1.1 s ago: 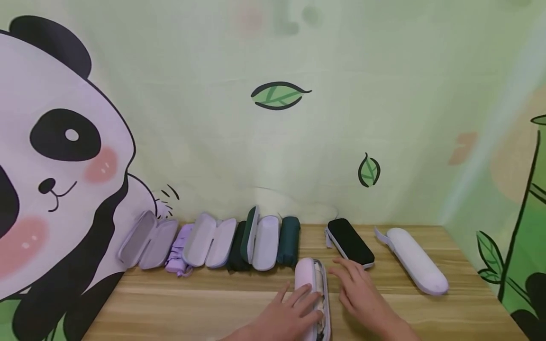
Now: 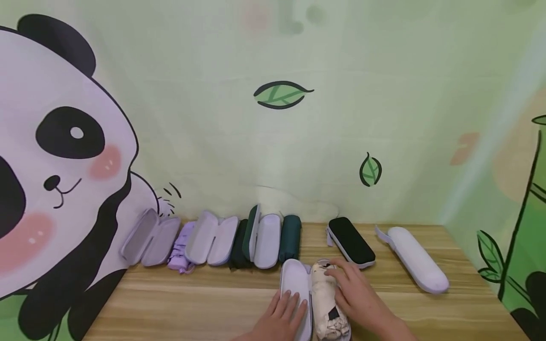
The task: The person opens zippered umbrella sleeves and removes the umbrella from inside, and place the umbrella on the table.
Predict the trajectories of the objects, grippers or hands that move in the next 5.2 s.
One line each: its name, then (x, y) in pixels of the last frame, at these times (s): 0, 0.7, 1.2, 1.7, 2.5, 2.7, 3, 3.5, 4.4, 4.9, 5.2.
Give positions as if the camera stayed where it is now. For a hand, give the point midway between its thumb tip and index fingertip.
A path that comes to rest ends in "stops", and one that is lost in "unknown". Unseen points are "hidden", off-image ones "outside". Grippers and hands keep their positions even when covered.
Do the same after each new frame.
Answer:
pale pink zippered umbrella case: (312, 302) (312, 301) (312, 301) (312, 301) (313, 298) (313, 297) (313, 296) (315, 299) (313, 295) (313, 291) (326, 295)
cream folded umbrella: (328, 302) (329, 300) (328, 299) (328, 298) (339, 296) (358, 284) (364, 307) (365, 306) (358, 292) (358, 279) (370, 287)
left hand: (300, 312) (302, 312) (301, 313) (302, 316) (305, 309) (305, 309) (305, 308) (322, 305) (347, 277) (348, 265) (360, 274)
right hand: (323, 271) (323, 277) (315, 272) (314, 278) (324, 266) (341, 259) (345, 278) (348, 273) (370, 265) (367, 265) (363, 258)

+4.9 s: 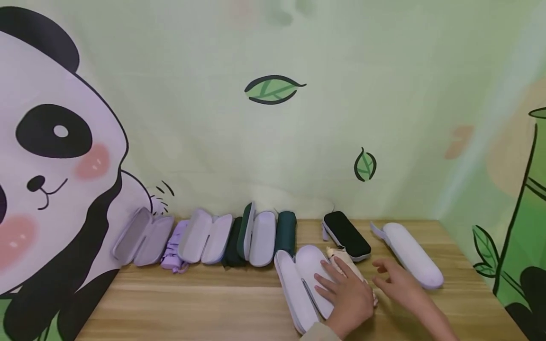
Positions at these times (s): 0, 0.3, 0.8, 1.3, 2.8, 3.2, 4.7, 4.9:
pale pink zippered umbrella case: (308, 289) (321, 292) (315, 282) (312, 251) (310, 246) stops
cream folded umbrella: (352, 276) (365, 284) (357, 274) (352, 257) (346, 256) (347, 258) (351, 275) (351, 273)
black zippered umbrella case: (346, 236) (347, 235) (347, 233) (356, 226) (361, 221) (361, 221) (398, 261) (402, 275)
long white zippered umbrella case: (412, 256) (412, 256) (412, 256) (412, 256) (412, 256) (412, 256) (429, 245) (427, 247)
left hand: (343, 262) (355, 271) (346, 259) (340, 242) (333, 241) (353, 229) (377, 256) (378, 272)
right hand: (362, 262) (358, 255) (368, 257) (371, 259) (369, 263) (384, 265) (420, 265) (420, 266)

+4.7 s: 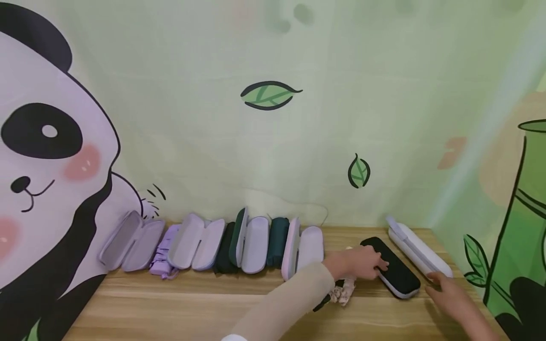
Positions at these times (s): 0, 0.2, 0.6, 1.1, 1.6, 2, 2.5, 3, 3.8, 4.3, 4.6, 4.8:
cream folded umbrella: (344, 282) (344, 280) (338, 275) (334, 261) (341, 263) (337, 244) stops
black zippered umbrella case: (390, 268) (394, 283) (394, 286) (399, 281) (397, 281) (397, 281) (399, 281) (381, 292) (331, 308) (303, 315) stops
left hand: (370, 263) (371, 279) (367, 289) (356, 266) (329, 267) (327, 248) (370, 268) (385, 301) (327, 311) (299, 316) stops
right hand: (412, 272) (411, 274) (405, 272) (403, 275) (397, 274) (401, 274) (410, 275) (419, 275) (362, 279) (321, 287) stops

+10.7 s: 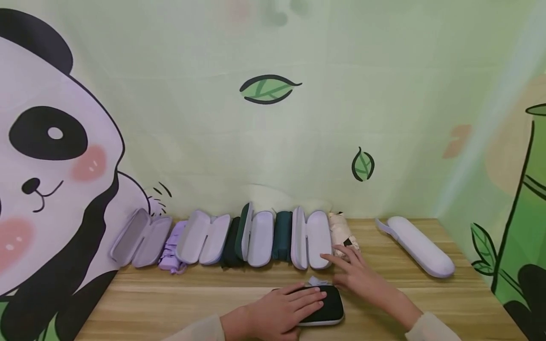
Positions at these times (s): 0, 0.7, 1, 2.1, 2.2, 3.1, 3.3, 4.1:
black zippered umbrella case: (307, 306) (308, 305) (307, 305) (308, 297) (308, 297) (307, 295) stops
left hand: (308, 305) (308, 303) (308, 302) (310, 293) (310, 293) unknown
right hand: (327, 277) (333, 282) (335, 284) (338, 287) (338, 288) (336, 291) (334, 292) (326, 290)

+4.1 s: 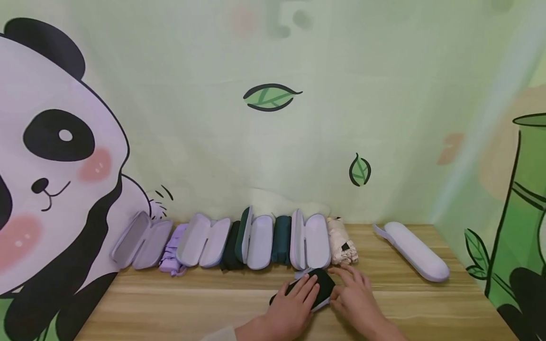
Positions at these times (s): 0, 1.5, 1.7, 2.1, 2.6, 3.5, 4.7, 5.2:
black zippered umbrella case: (303, 295) (296, 309) (296, 309) (298, 308) (303, 307) (307, 305) (312, 303) (313, 304)
left hand: (310, 289) (299, 312) (300, 311) (305, 310) (307, 302) (308, 290) (316, 308) (320, 307)
right hand: (325, 293) (314, 290) (314, 289) (316, 291) (318, 299) (324, 304) (330, 299) (334, 295)

